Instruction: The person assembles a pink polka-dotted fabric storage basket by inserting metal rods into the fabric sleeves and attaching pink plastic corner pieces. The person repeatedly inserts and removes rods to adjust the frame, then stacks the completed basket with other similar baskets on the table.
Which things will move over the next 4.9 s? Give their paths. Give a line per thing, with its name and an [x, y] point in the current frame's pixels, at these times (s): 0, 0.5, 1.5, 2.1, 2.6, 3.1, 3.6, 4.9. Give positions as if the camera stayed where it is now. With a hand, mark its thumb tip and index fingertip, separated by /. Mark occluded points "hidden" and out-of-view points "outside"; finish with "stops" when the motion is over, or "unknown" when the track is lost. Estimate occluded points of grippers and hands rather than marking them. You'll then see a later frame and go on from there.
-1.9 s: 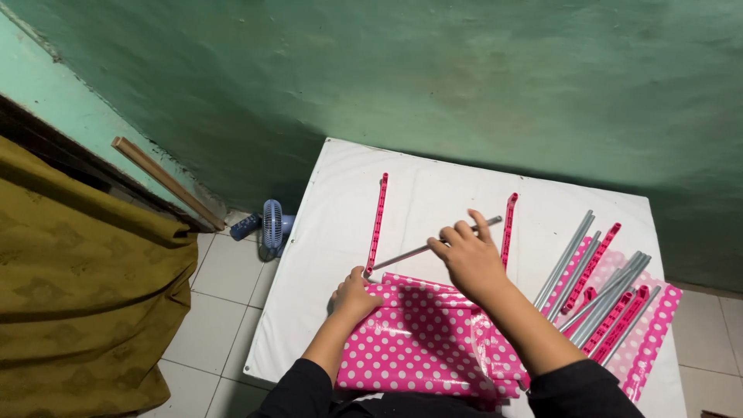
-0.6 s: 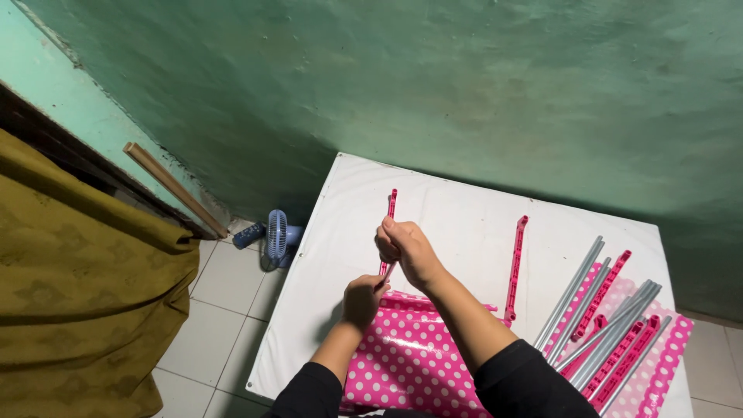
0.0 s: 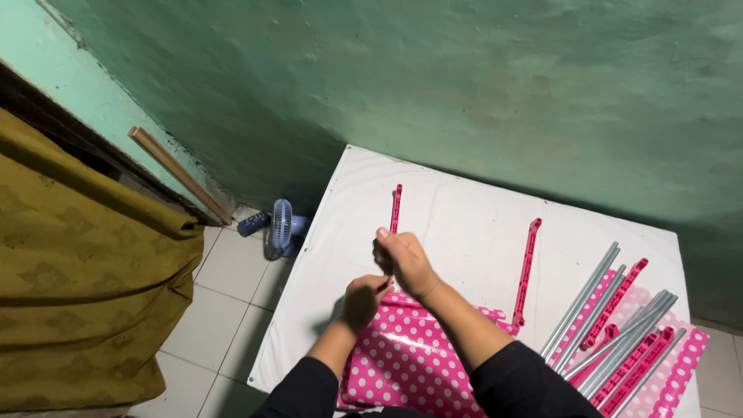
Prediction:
pink plastic connector bar: [395, 221] [426, 235] [425, 237] [423, 240] [410, 254] [409, 243] [419, 219] [433, 266]
silver metal rod: [388, 267] [392, 269] [404, 269] [377, 254] [434, 327] [416, 351] [431, 348] [480, 362]
silver metal rod: [650, 372] [650, 372] [650, 372] [694, 363] [523, 299] [503, 305] [539, 297] [556, 305]
left hand: [391, 287]/[389, 281] [390, 287]/[387, 283] [402, 281]/[404, 268] [386, 273]/[389, 268] [399, 312]/[408, 303] [391, 261]/[384, 251] [389, 250]/[391, 232] [423, 262]/[430, 246]
right hand: [385, 230]/[393, 261] [383, 219]/[383, 249] [613, 400]/[619, 403] [670, 392]/[661, 388] [537, 340]/[531, 335] [523, 343]/[518, 335] [561, 346]/[559, 333] [597, 344]/[602, 321]

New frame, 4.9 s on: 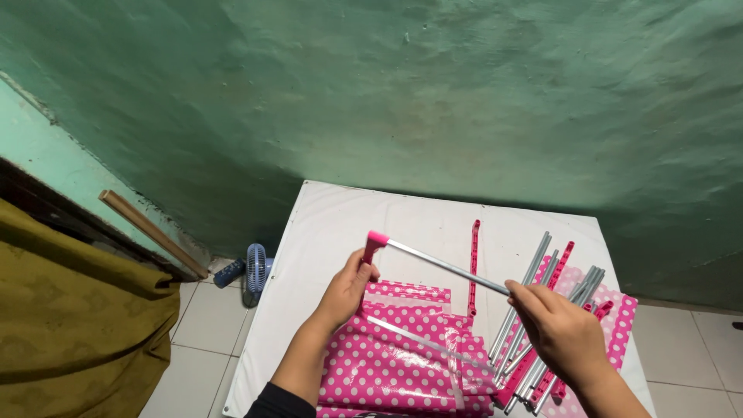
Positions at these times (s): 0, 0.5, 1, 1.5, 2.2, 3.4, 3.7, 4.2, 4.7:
pink plastic connector bar: [367, 261] [361, 266] [372, 280] [373, 271] [302, 263] [314, 263] stops
pink plastic connector bar: [602, 310] [602, 310] [602, 310] [602, 310] [602, 310] [607, 334] stops
silver metal rod: [427, 345] [387, 373] [381, 382] [415, 392] [388, 293] [414, 295] stops
silver metal rod: [460, 272] [470, 286] [476, 301] [465, 270] [359, 192] [373, 214] stops
silver metal rod: hidden hidden hidden hidden hidden [568, 358] [568, 358] [583, 339] [468, 277]
left hand: [368, 265]/[374, 252] [361, 265]/[366, 278] [378, 281]/[388, 284] [377, 271]/[381, 277] [311, 283]/[311, 281] [396, 312]/[401, 300] [397, 320]/[404, 308] [396, 325]/[402, 316] [394, 329]/[402, 323]
right hand: [510, 305]/[511, 285] [523, 319]/[554, 315] [525, 327]/[546, 326] [504, 288]/[527, 281] [538, 293]/[550, 271] [569, 368]/[573, 363] [555, 369]/[567, 375] [578, 348]/[568, 353] [465, 308]/[480, 313]

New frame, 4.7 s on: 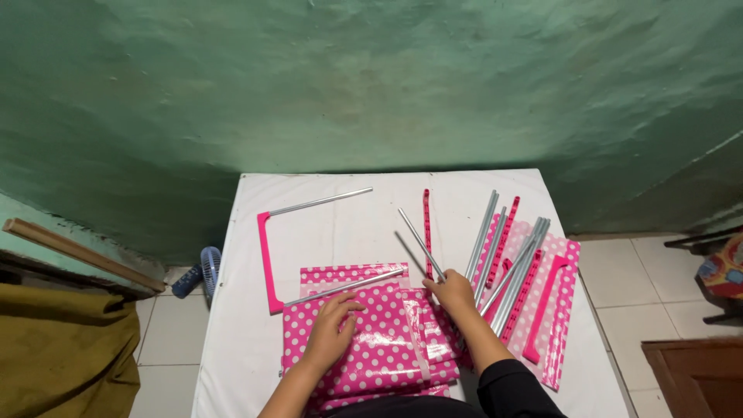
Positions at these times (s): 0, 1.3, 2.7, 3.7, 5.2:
pink plastic connector bar: [427, 233] [337, 332] [340, 309] [345, 289] [339, 252]
silver metal rod: [425, 251] [418, 292] [434, 281] [436, 199] [438, 145]
silver metal rod: hidden hidden hidden [512, 324] [460, 348]
left hand: [354, 319]/[362, 310] [333, 261]/[352, 250] [357, 295]/[352, 276] [355, 296]/[359, 296] [340, 261]/[357, 253]
right hand: [426, 281]/[441, 284] [444, 311]/[444, 303] [472, 296]/[469, 303] [521, 313]/[526, 307] [466, 357]/[459, 336]

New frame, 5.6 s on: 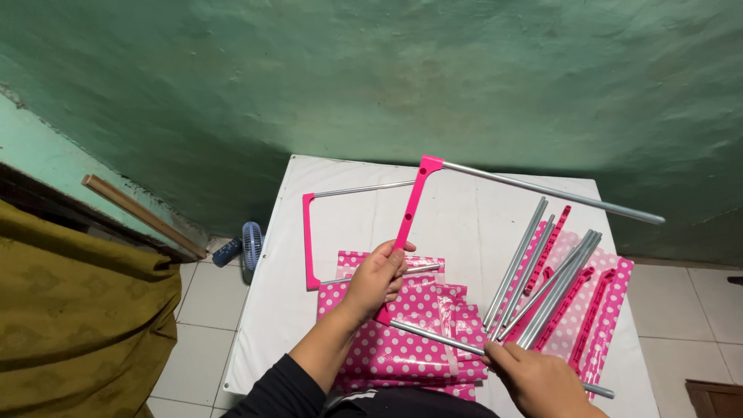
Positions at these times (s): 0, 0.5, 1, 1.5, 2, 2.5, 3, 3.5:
pink plastic connector bar: [308, 242] [308, 242] [308, 242] [308, 242] [312, 232] [311, 223] [342, 219] [340, 221]
pink plastic connector bar: [403, 237] [395, 241] [448, 226] [498, 226] [471, 216] [466, 217] [477, 223] [479, 221]
silver metal rod: [406, 271] [406, 271] [406, 271] [406, 271] [385, 266] [382, 239] [329, 209] [322, 237]
silver metal rod: [365, 188] [365, 188] [365, 188] [365, 188] [369, 184] [365, 170] [349, 132] [342, 138]
silver metal rod: [550, 192] [532, 187] [552, 146] [605, 189] [559, 199] [550, 202] [542, 146] [510, 130]
silver metal rod: [493, 355] [484, 352] [553, 293] [534, 256] [528, 283] [519, 283] [532, 248] [504, 235]
left hand: [401, 250]/[414, 252] [399, 254]/[407, 240] [402, 254]/[388, 236] [361, 278]/[359, 267] [327, 284]/[336, 276] [330, 264]/[329, 258] [330, 259]/[334, 255] [332, 265]/[334, 261]
right hand: [492, 370]/[488, 346] [487, 361]/[481, 341] [545, 302]/[534, 290] [526, 259]/[524, 259] [531, 285]/[520, 276] [521, 289]/[513, 277] [522, 263]/[520, 251] [499, 247]/[492, 231]

